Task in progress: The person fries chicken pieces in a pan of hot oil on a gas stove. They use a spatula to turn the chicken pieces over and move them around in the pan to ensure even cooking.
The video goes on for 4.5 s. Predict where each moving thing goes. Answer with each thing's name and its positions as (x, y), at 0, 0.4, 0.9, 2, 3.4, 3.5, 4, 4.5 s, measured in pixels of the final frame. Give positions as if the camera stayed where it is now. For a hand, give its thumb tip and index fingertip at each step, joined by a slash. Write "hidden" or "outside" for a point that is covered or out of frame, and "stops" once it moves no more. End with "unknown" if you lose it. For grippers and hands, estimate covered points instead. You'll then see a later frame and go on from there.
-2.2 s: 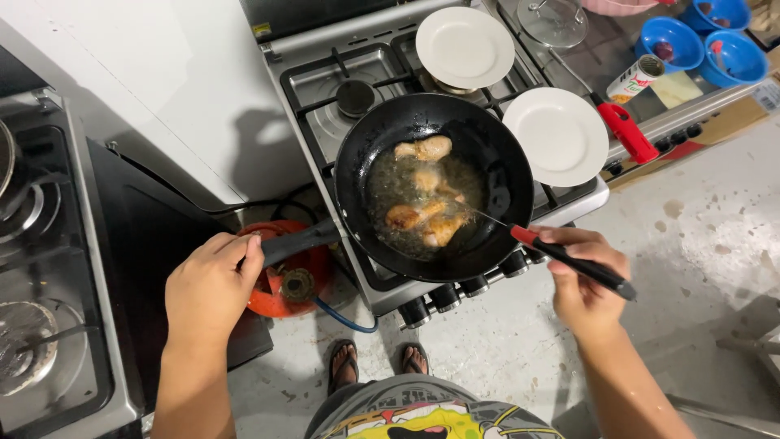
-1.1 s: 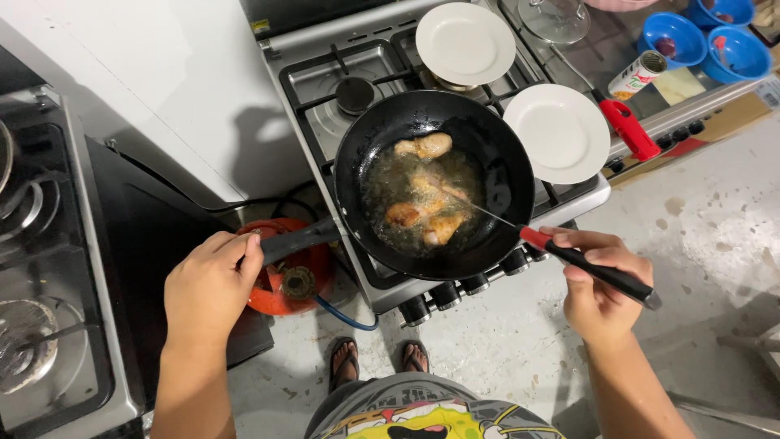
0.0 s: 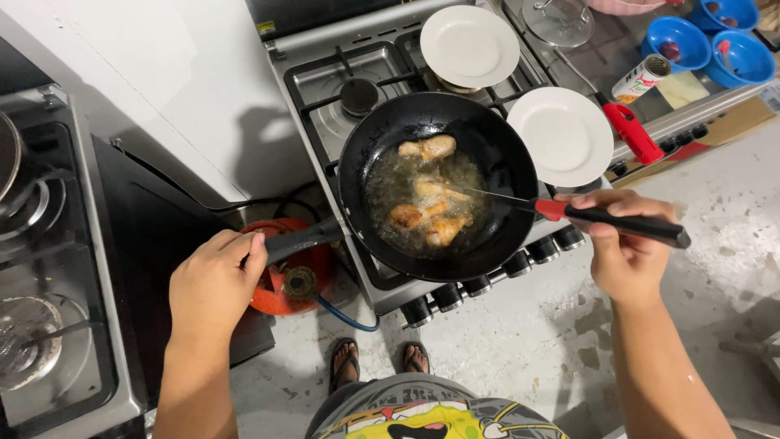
knife with red and black handle: (568, 212) (561, 198) (590, 210) (564, 229) (585, 235) (578, 222) (603, 221) (554, 237)
right hand: (596, 229)/(617, 214) (590, 206)/(608, 196) (629, 220)/(648, 211) (576, 243)/(591, 227) (602, 251)/(624, 231) (590, 236)/(612, 221) (629, 234)/(657, 215) (588, 251)/(607, 235)

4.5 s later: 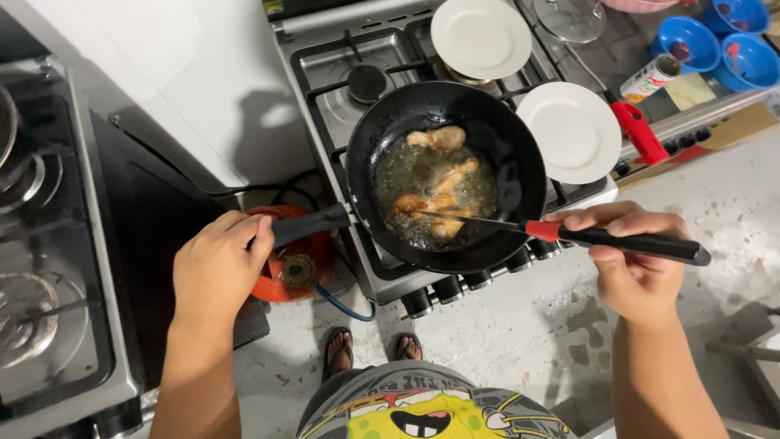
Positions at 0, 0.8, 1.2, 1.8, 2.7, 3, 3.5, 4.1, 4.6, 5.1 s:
knife with red and black handle: (563, 233) (553, 202) (563, 203) (549, 185) (562, 187) (566, 181) (569, 196) (578, 197) (570, 213) (593, 202)
deeply browned chicken drumstick: (419, 205) (412, 205) (413, 206) (415, 205) (427, 198) (425, 196) (428, 195) (438, 200) (438, 198) (450, 199)
right hand: (597, 248)/(618, 234) (589, 213)/(599, 189) (597, 211)/(609, 197) (581, 186)/(592, 167) (597, 193)/(610, 171) (614, 174)/(626, 165) (629, 197)/(633, 188) (601, 200)/(633, 184) (598, 223)/(617, 209) (626, 208)/(657, 194)

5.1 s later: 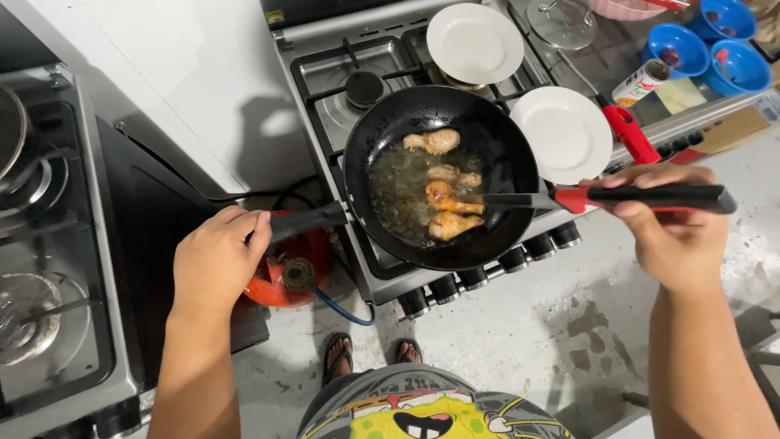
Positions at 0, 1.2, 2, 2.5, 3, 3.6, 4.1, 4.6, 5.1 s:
knife with red and black handle: (585, 199) (576, 207) (600, 210) (599, 216) (592, 226) (592, 213) (578, 203) (561, 198) (559, 198)
deeply browned chicken drumstick: (447, 198) (452, 197) (453, 197) (471, 200) (467, 202) (428, 193) stops
right hand: (618, 204)/(647, 190) (605, 218)/(625, 207) (637, 219)/(662, 217) (626, 225)/(649, 218) (617, 240)/(639, 225) (641, 231)/(661, 218) (622, 216)/(637, 195) (595, 205)/(612, 193) (613, 195)/(622, 188)

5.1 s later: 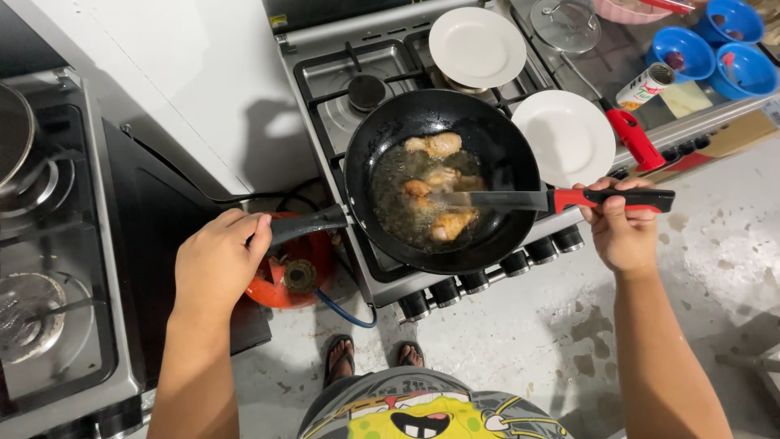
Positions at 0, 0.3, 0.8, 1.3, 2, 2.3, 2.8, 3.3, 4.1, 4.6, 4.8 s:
knife with red and black handle: (558, 200) (572, 200) (568, 188) (554, 181) (533, 165) (560, 170) (568, 189) (557, 186) (567, 197) (580, 194) (576, 214)
deeply browned chicken drumstick: (425, 191) (428, 193) (434, 200) (432, 198) (435, 197) (434, 197) (433, 198) (431, 202) (432, 201) (431, 201) (427, 209)
right hand: (612, 197)/(621, 190) (630, 202)/(640, 193) (596, 185)/(639, 162) (581, 178)/(615, 157) (551, 154)/(573, 139) (608, 147)/(622, 137) (613, 188)/(640, 179) (591, 184)/(617, 175) (613, 192)/(638, 181) (631, 190)/(656, 188) (621, 212)/(649, 205)

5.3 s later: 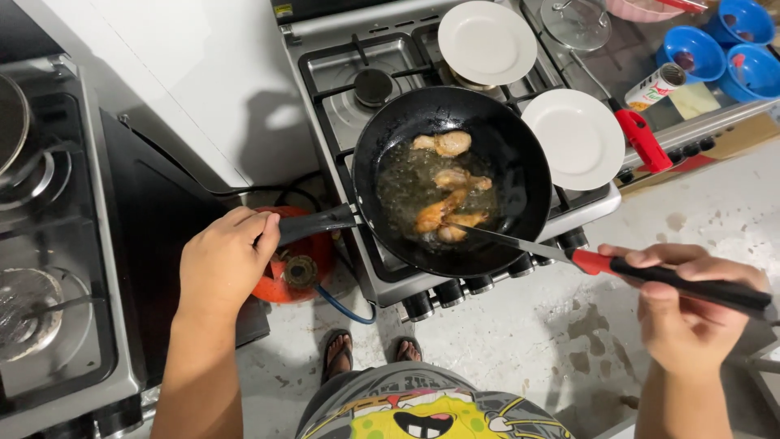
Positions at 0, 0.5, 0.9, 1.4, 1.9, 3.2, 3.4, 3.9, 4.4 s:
knife with red and black handle: (607, 266) (539, 239) (538, 306) (520, 282) (557, 268) (469, 282) (510, 292) (496, 290) (500, 288)
deeply browned chicken drumstick: (438, 212) (408, 186) (412, 214) (411, 204) (415, 191) (415, 183) (417, 183) (411, 186) (411, 187)
right hand: (657, 284)/(690, 277) (570, 265)/(593, 251) (562, 345)/(580, 327) (532, 310)/(553, 295) (589, 307)/(617, 300) (468, 340)/(474, 330) (514, 343)/(536, 338) (507, 338)/(527, 331) (508, 337)/(524, 329)

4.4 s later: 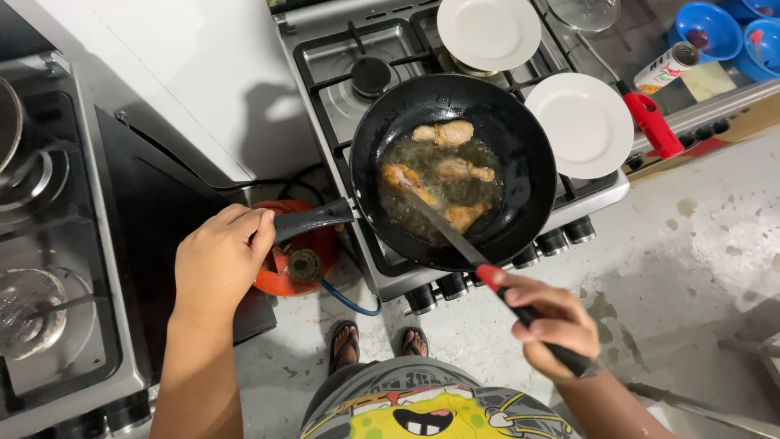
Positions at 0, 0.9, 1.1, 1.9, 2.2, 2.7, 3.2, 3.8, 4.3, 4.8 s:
knife with red and black handle: (500, 283) (504, 240) (499, 228) (524, 254) (544, 262) (520, 258) (505, 278) (519, 296) (517, 289) (507, 274)
deeply browned chicken drumstick: (406, 182) (409, 176) (408, 176) (412, 191) (414, 190) (413, 191) (417, 196) (419, 195) (421, 194) (413, 183)
right hand: (508, 332)/(524, 324) (514, 260)/(537, 250) (514, 247)/(535, 237) (545, 282)/(573, 272) (574, 290)/(601, 285) (541, 283)/(566, 271) (517, 311)/(536, 301) (532, 341)/(556, 328) (530, 328)/(551, 319) (518, 315)/(537, 307)

